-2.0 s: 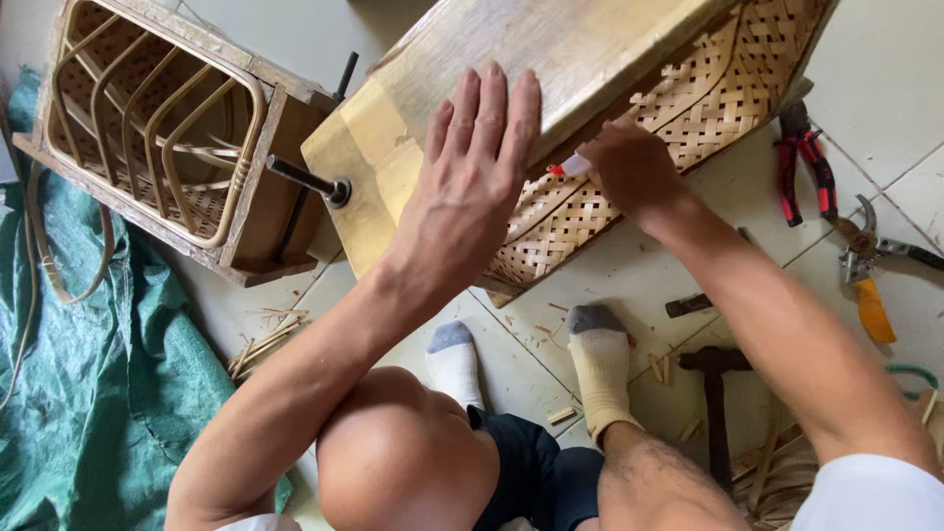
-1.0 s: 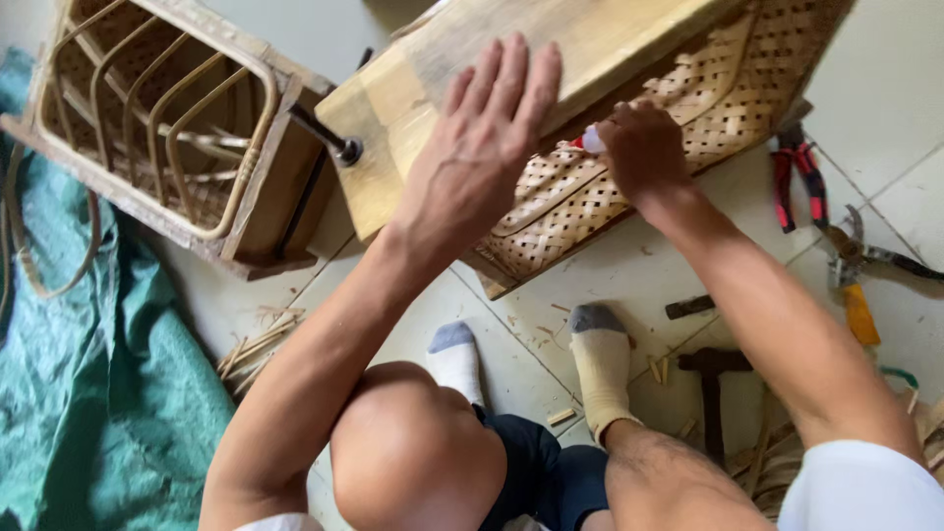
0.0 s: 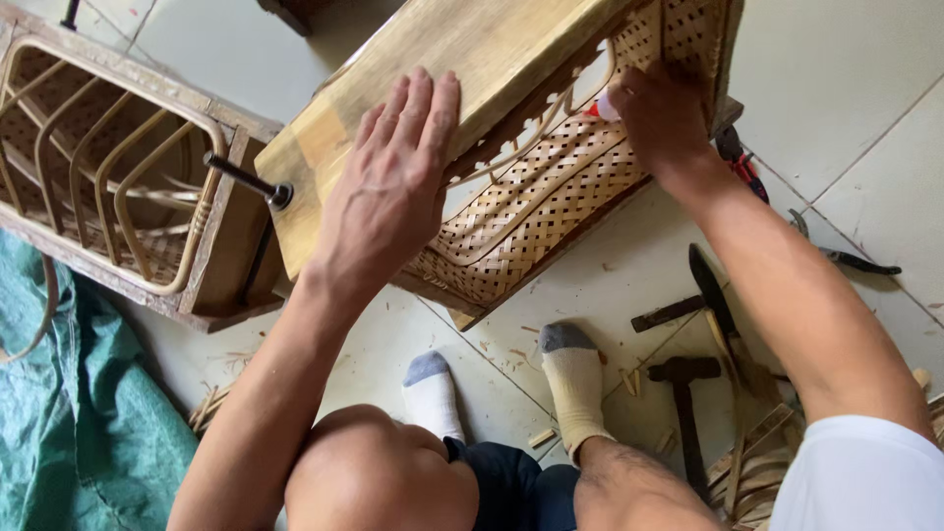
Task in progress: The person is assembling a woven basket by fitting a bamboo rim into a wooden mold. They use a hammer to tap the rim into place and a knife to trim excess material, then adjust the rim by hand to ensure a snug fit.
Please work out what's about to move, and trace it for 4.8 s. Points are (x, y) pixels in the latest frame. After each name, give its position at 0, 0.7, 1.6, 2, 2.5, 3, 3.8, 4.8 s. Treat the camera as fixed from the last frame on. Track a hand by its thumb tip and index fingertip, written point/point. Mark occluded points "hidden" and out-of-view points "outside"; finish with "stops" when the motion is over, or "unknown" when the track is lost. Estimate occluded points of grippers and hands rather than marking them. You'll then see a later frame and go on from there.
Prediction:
wooden mold holding a woven basket with bamboo rim: (509, 140) (541, 146) (523, 169) (527, 204) (527, 216) (522, 206) (483, 216) (462, 224)
small white glue bottle with red cap: (606, 108) (874, 169) (846, 154) stops
dark-bladed knife with long wooden handle: (726, 324) (726, 324) (726, 324) (726, 324) (726, 324) (745, 341) (641, 446) (657, 407)
left hand: (419, 150)/(445, 73) (400, 200)/(397, 153) (500, 356)/(481, 300) (499, 366)/(496, 341) (485, 396)/(485, 351) (475, 387)/(473, 348) (556, 360)/(566, 320) (540, 363)/(568, 324)
right hand: (636, 118)/(620, 106) (847, 185)/(869, 170) (697, 311)/(719, 276) (634, 345)/(658, 325) (680, 432)/(707, 404) (723, 323)/(742, 317) (639, 444)/(621, 370) (683, 417)/(638, 357)

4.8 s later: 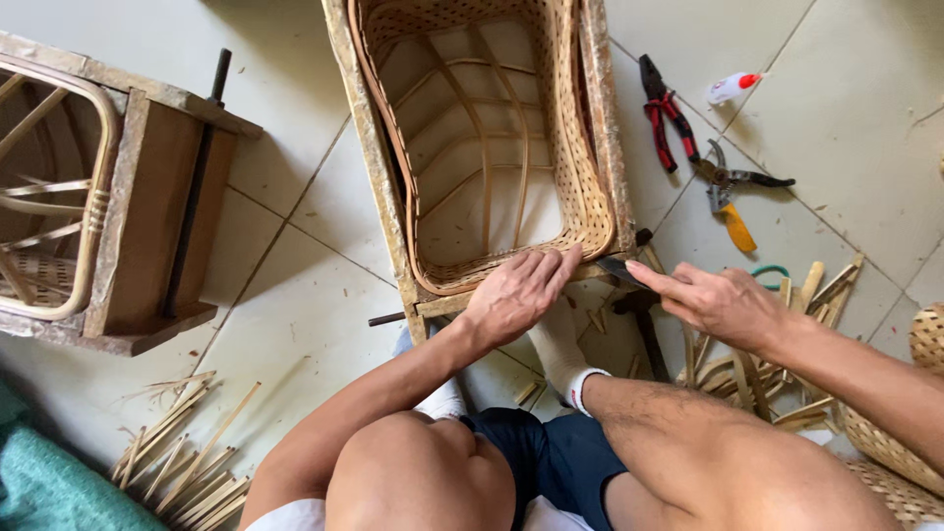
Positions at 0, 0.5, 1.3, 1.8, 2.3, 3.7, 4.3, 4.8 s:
wooden mold holding a woven basket with bamboo rim: (484, 140) (483, 140) (480, 130) (472, 128) (463, 128) (464, 140) (476, 121) (451, 116)
dark-bladed knife with long wooden handle: (671, 292) (669, 300) (507, 301) (520, 317) (539, 255) hidden outside outside
left hand: (546, 288)/(575, 241) (550, 282)/(578, 239) (426, 267)/(396, 233) (445, 264)/(391, 225) (447, 265)/(388, 224) (454, 215)/(360, 185) (438, 144)/(343, 122) (438, 139)/(347, 118)
right hand: (668, 309)/(628, 264) (657, 318)/(629, 267) (485, 322)/(467, 284) (509, 331)/(486, 289) (550, 287)/(506, 251) (492, 55)/(481, 55) (399, 21)/(391, 8) (358, 18)/(359, 1)

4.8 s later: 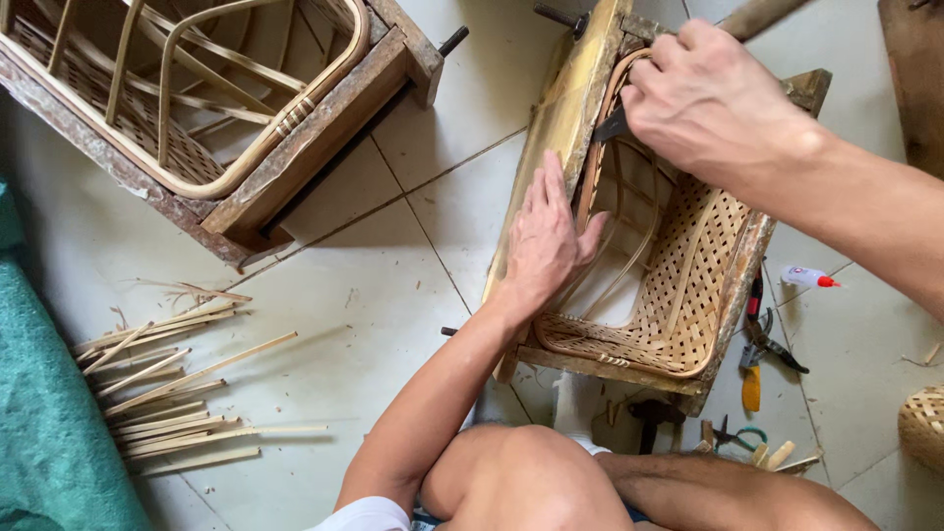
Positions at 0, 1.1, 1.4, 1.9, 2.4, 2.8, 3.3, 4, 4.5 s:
wooden mold holding a woven basket with bamboo rim: (649, 214) (663, 219) (636, 216) (645, 216) (650, 226) (665, 218) (667, 217) (674, 219) (615, 226)
dark-bladed knife with long wooden handle: (693, 66) (853, 250) (854, 335) (862, 327) (843, 83) (743, 25) outside (908, 149) (916, 154)
left hand: (603, 213)/(541, 147) (578, 212)/(527, 158) (541, 198)/(517, 181) (564, 183)/(530, 175) (590, 178)/(543, 120) (597, 175)/(562, 115) (584, 182)/(566, 116) (640, 147)/(635, 60) (701, 119)/(672, 76)
right hand: (661, 107)/(675, 97) (820, 243)/(831, 243) (817, 312)/(836, 310) (827, 313)/(828, 303) (744, 63)/(744, 48) (733, 41)/(728, 26) (702, 10)/(715, 12) (855, 137)/(860, 129) (844, 144)/(839, 141)

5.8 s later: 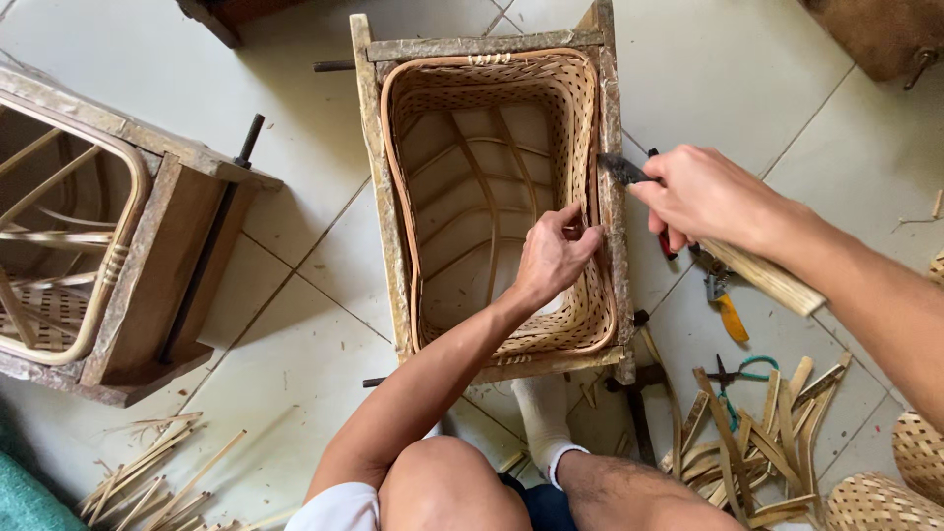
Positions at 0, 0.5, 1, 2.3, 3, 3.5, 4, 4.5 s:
dark-bladed knife with long wooden handle: (693, 229) (678, 238) (714, 355) (698, 371) stops
hammer with dark handle: (637, 406) (637, 406) (637, 406) hidden (613, 380) (636, 375) (671, 371) (623, 345)
left hand: (600, 230)/(572, 205) (600, 240)/(580, 206) (614, 263)/(571, 202) (569, 353)/(553, 349) (573, 354)/(572, 330) (574, 347)/(571, 327) (569, 341)/(568, 323) (572, 335)/(568, 314)
right hand: (635, 187)/(658, 216) (630, 213)/(635, 223) (692, 323)/(682, 323) (602, 250)/(630, 213) (615, 399)/(630, 390) (651, 397)/(643, 381) (676, 390)/(665, 374) (636, 372)/(630, 362)

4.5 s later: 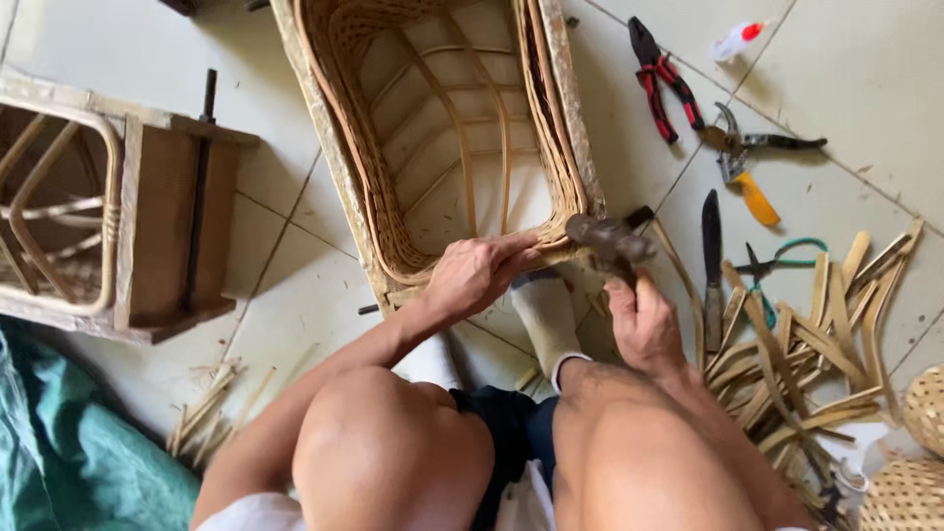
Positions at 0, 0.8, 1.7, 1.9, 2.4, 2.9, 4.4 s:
wooden mold holding a woven basket with bamboo rim: (438, 125) (462, 114) (463, 140) (476, 137) (495, 152) (440, 174) (424, 191)
hammer with dark handle: (619, 258) (643, 245) (691, 114) (697, 68) (688, 25) outside outside
left hand: (530, 246)/(530, 228) (389, 138)/(318, 107) (565, 105)/(579, 65) (541, 65)/(552, 30) (520, 58)/(481, 19) (415, 115)/(379, 47) (459, 68)/outside
right hand: (619, 279)/(619, 272) (607, 276)/(635, 265) (676, 143)/(698, 132) (693, 114)/(707, 104) (684, 72)/(705, 64) outside (594, 37)/(590, 61)

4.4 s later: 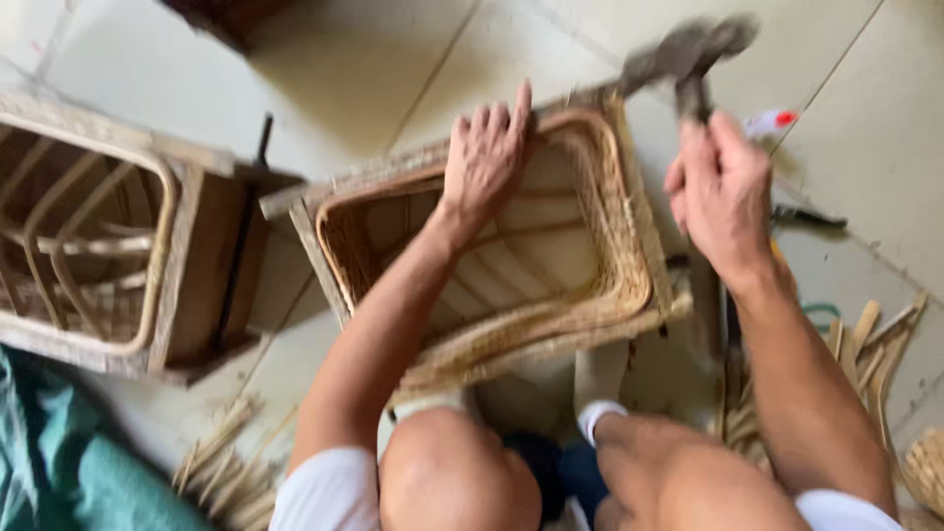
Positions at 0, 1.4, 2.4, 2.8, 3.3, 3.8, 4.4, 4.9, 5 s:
dark-bladed knife with long wooden handle: (740, 346) (740, 346) (740, 346) (740, 346) (740, 346) (740, 346) (761, 313) (737, 339) (721, 322)
hammer with dark handle: (693, 89) (720, 113) (818, 193) (737, 363) (685, 356) (689, 349) (676, 361) stops
left hand: (523, 139)/(520, 83) (514, 141)/(515, 87) (481, 176)/(438, 142) (461, 169)/(432, 140) (454, 317)/(444, 296) (376, 321)/(346, 305) (454, 321)/(420, 281) (537, 367)/(542, 323) (539, 370)/(543, 316)
right hand: (671, 139)/(664, 157) (665, 157)/(661, 177) (763, 230)/(748, 239) (719, 381)/(718, 378) (684, 366)/(690, 362) (678, 365)/(684, 355) (767, 295)/(773, 297) (708, 300)/(702, 302) (685, 285)/(691, 293)

